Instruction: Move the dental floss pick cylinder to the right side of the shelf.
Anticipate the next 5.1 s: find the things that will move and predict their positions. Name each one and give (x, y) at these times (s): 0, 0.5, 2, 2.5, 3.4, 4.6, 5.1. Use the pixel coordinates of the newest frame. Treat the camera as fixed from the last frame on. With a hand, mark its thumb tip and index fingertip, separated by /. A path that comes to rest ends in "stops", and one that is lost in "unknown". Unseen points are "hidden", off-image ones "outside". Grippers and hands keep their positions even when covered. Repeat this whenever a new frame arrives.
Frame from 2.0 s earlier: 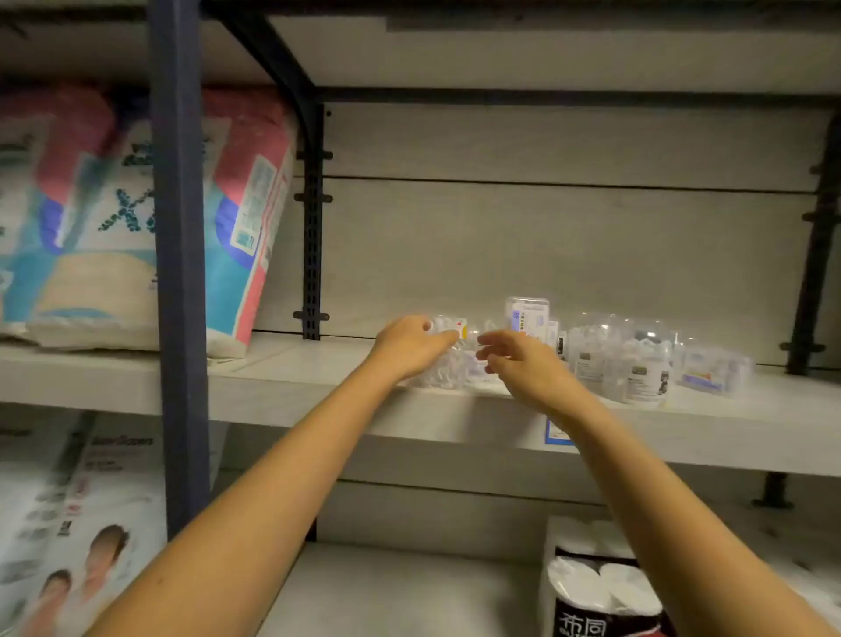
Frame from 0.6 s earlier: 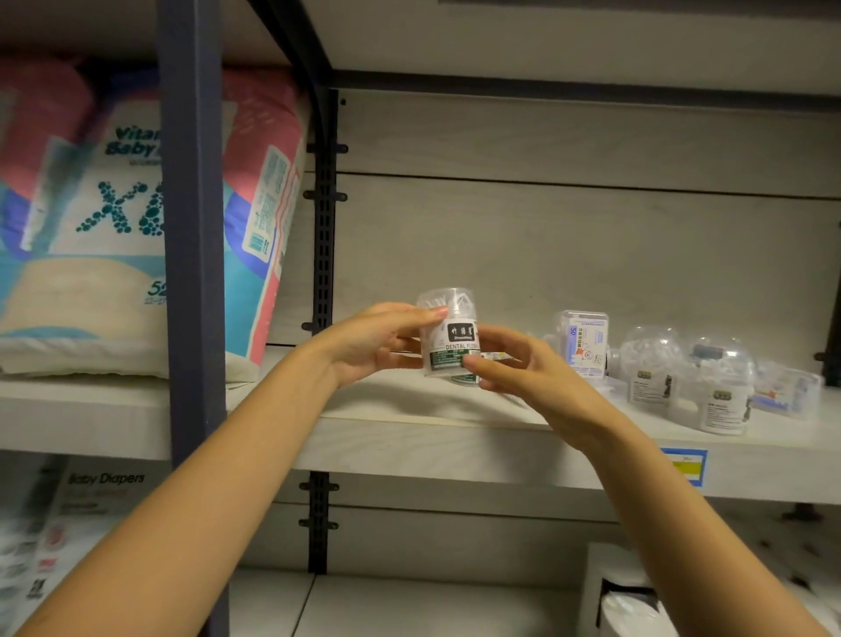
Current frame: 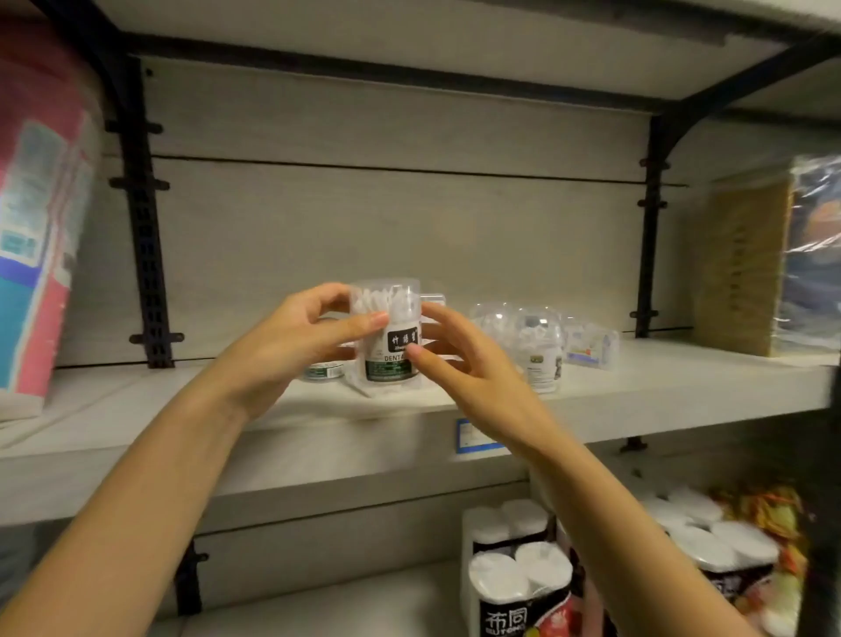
clear floss pick cylinder with black and green label: (386, 331) (671, 316) (691, 338) stops
clear floss pick cylinder with black and green label: (322, 365) (322, 365) (322, 365) (322, 365) (324, 354) (304, 388) (453, 372)
left hand: (389, 316)/(392, 305) (675, 305)/(645, 297) (700, 324)/(653, 301) (525, 359)/(538, 360) (279, 342)/(277, 332) (305, 460)/(297, 320) (449, 381)/(442, 315)
right hand: (407, 343)/(403, 300) (702, 321)/(680, 294) (727, 328)/(709, 285) (654, 386)/(640, 390) (306, 335)/(328, 308) (339, 347)/(321, 356) (455, 348)/(443, 328)

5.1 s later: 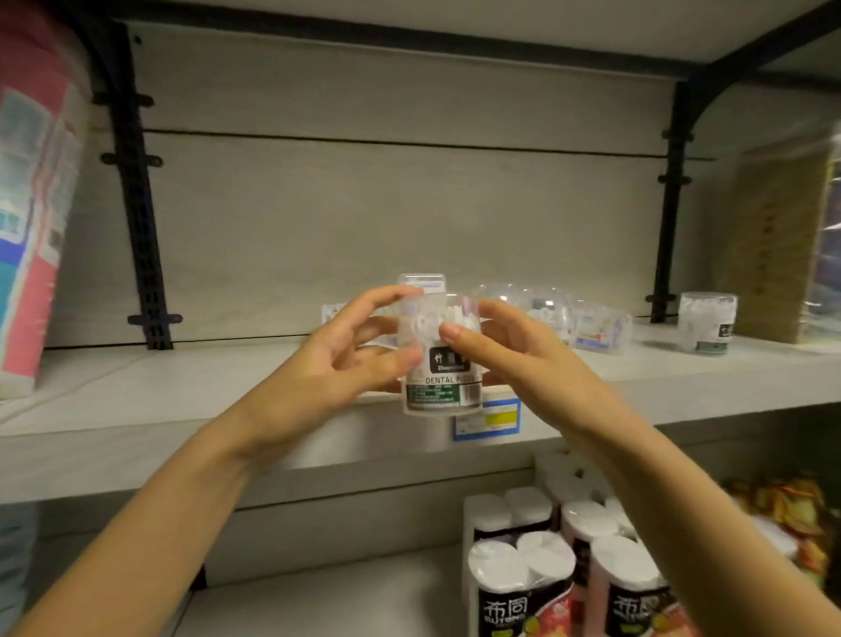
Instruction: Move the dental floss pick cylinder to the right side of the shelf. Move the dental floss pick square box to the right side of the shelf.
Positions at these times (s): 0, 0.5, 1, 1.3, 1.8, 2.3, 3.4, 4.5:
clear floss pick cylinder with black and green label: (440, 355) (702, 335) (801, 293) (767, 315) (748, 322) stops
clear square floss pick box with purple label: (422, 285) (422, 285) (422, 285) (422, 285) (422, 285) (422, 285) (425, 308) (393, 329)
left hand: (436, 364)/(432, 293) (714, 301)/(681, 277) (745, 264)/(726, 267) (744, 304)/(710, 288) (744, 306)/(708, 284) (672, 314)/(652, 321) (335, 335)/(338, 338) (401, 371)/(399, 334)
right hand: (443, 329)/(435, 308) (705, 310)/(664, 272) (800, 283)/(783, 251) (760, 304)/(751, 276) (742, 308)/(735, 287) (710, 332)/(696, 327) (429, 291)/(421, 268) (414, 294)/(394, 276)

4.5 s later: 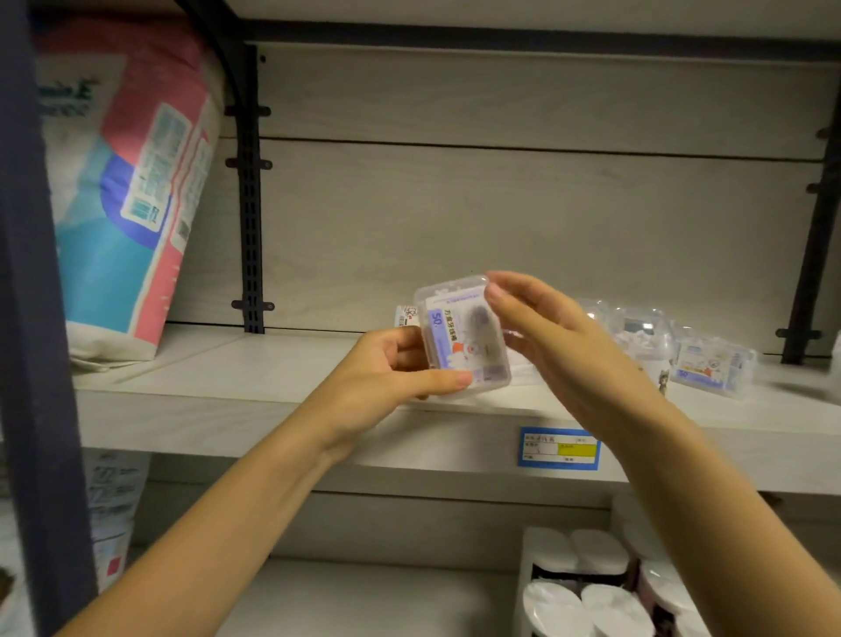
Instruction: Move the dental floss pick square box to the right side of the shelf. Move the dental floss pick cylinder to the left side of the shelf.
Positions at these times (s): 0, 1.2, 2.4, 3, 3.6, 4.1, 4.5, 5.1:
clear square floss pick box with purple label: (463, 336) (469, 366) (736, 390) (724, 404) (788, 405) stops
domed floss pick cylinder with cartoon label: (641, 341) (641, 341) (641, 341) (641, 341) (636, 359) (616, 324) (549, 331) (229, 298)
left hand: (467, 381)/(469, 343) (462, 366)/(457, 331) (793, 382)/(784, 367) (773, 369)/(741, 394) (561, 336)/(563, 348) (634, 367)/(605, 308) (566, 334)/(528, 280) (237, 286)/(255, 272)
right hand: (488, 301)/(469, 281) (521, 368)/(521, 310) outside (833, 376)/(817, 382) (624, 342)/(630, 290) (621, 274)/(602, 262) (559, 291)/(536, 268) (226, 272)/(254, 235)

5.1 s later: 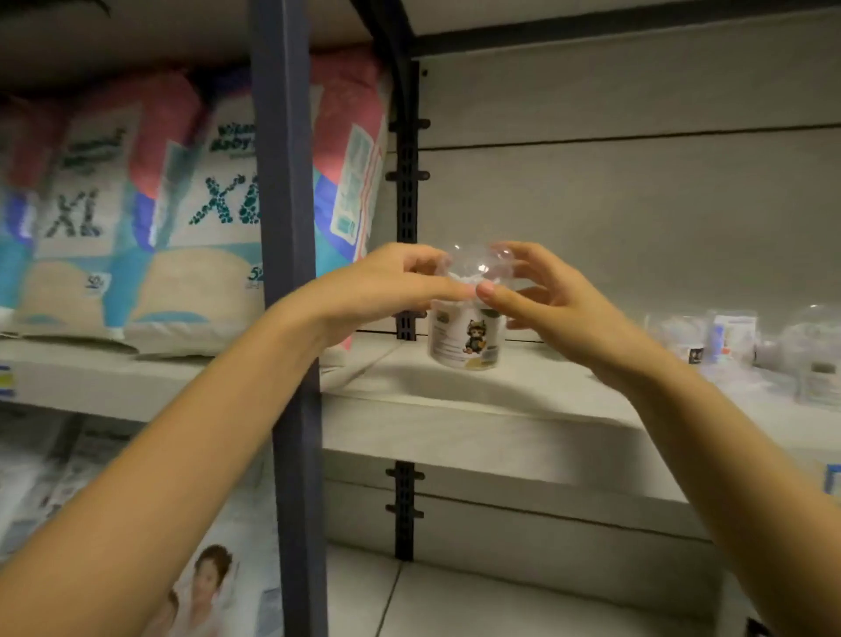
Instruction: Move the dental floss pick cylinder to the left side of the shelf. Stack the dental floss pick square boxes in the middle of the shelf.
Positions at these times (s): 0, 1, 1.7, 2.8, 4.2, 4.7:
domed floss pick cylinder with cartoon label: (469, 307) (414, 355) (374, 345) stops
clear square floss pick box with purple label: (650, 380) (650, 380) (645, 379) (709, 348) outside outside
left hand: (483, 296)/(481, 280) (414, 299)/(431, 274) (589, 343)/(611, 352) (675, 335)/(685, 322) outside outside
right hand: (481, 282)/(481, 244) (421, 335)/(435, 296) (624, 364)/(676, 348) (773, 340)/(730, 304) outside outside

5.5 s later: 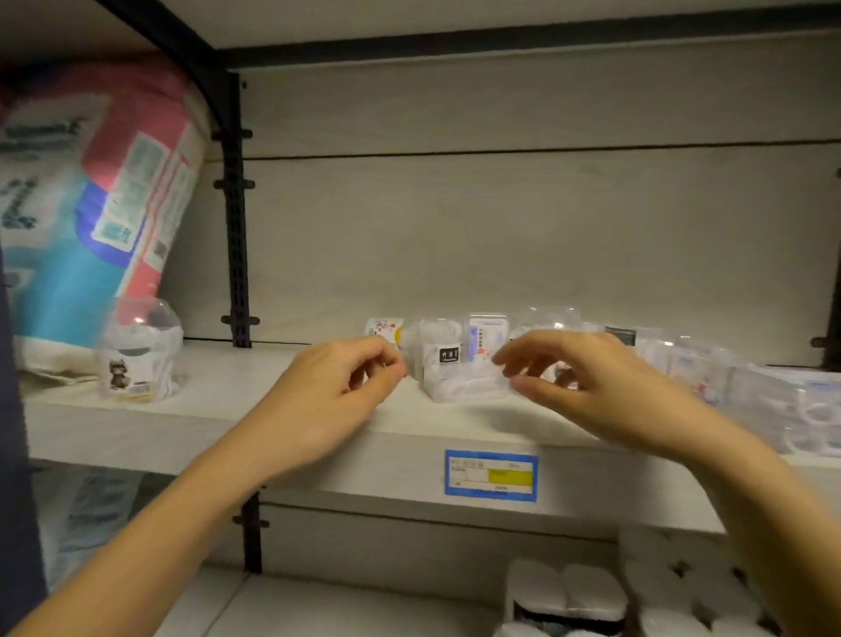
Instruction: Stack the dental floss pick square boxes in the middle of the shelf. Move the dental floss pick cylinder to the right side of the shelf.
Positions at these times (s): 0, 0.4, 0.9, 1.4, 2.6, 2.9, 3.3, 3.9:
clear square floss pick box with purple label: (468, 384) (456, 381) (403, 356) (386, 345) outside (822, 353) (789, 358) (789, 358)
left hand: (410, 359)/(412, 377) (373, 349)/(375, 362) (386, 365)/(402, 338) (343, 334)/(365, 330) outside (840, 351)/(803, 359) (769, 349)/(725, 336) (371, 364)/(375, 373)
right hand: (503, 376)/(481, 358) (460, 398)/(456, 362) (408, 314)/(394, 351) (420, 331)/(407, 345) outside outside outside (492, 381)/(479, 379)

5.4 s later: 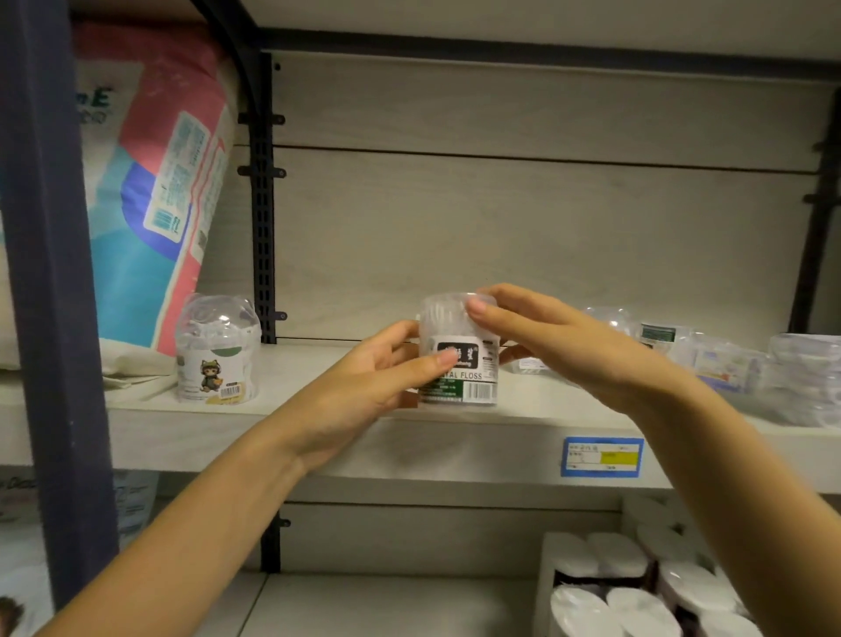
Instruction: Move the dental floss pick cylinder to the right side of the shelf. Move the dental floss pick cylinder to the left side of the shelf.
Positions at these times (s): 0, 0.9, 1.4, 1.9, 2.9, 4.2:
clear floss pick cylinder with black and green label: (459, 349) outside outside outside outside hidden
domed floss pick cylinder with cartoon label: (606, 322) (606, 322) (606, 322) (606, 322) (606, 322) (592, 367)
left hand: (460, 360)/(463, 330) outside outside outside outside (610, 346)/(618, 357)
right hand: (470, 304)/(447, 309) outside outside outside outside (615, 299)/(570, 305)

